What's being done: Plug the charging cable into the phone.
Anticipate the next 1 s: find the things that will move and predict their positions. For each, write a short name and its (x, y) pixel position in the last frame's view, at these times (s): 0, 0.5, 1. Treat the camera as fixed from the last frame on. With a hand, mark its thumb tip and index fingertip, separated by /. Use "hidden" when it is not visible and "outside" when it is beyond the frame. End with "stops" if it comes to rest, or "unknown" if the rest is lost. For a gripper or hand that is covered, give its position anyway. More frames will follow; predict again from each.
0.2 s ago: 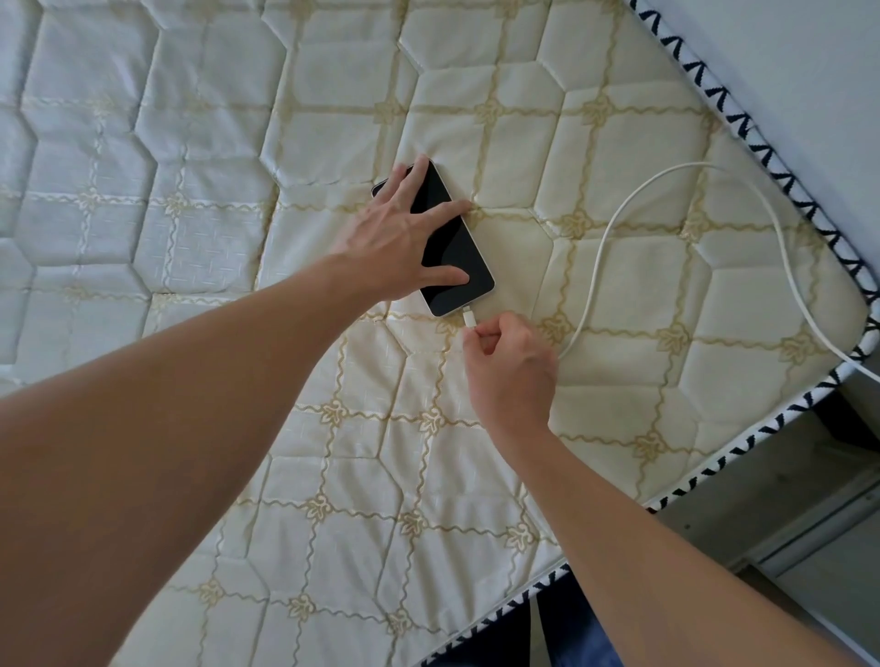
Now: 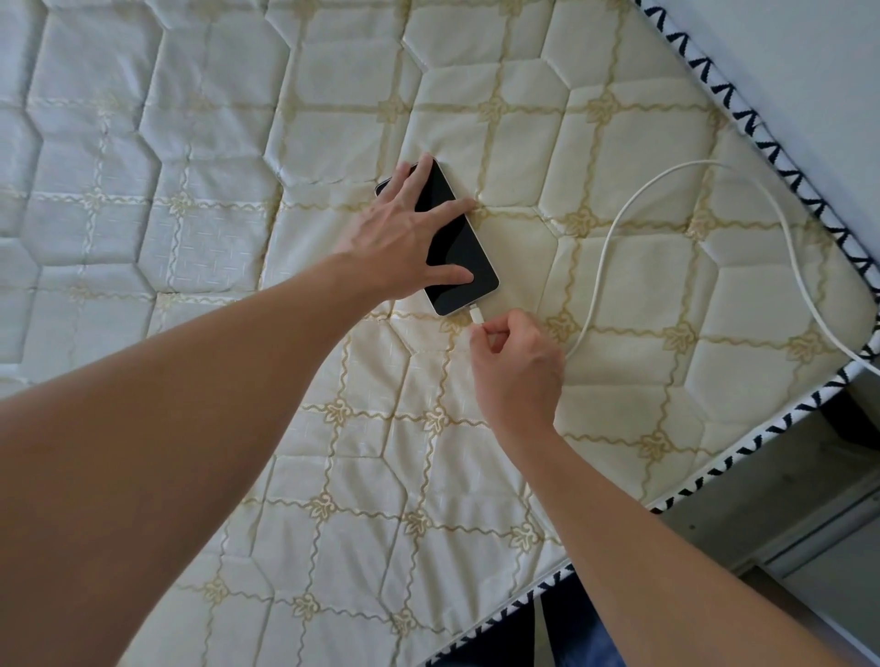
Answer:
black smartphone: (444, 239) (442, 239) (433, 225)
right hand: (479, 326)/(482, 338) (476, 322)/(481, 335) (455, 315)/(459, 325)

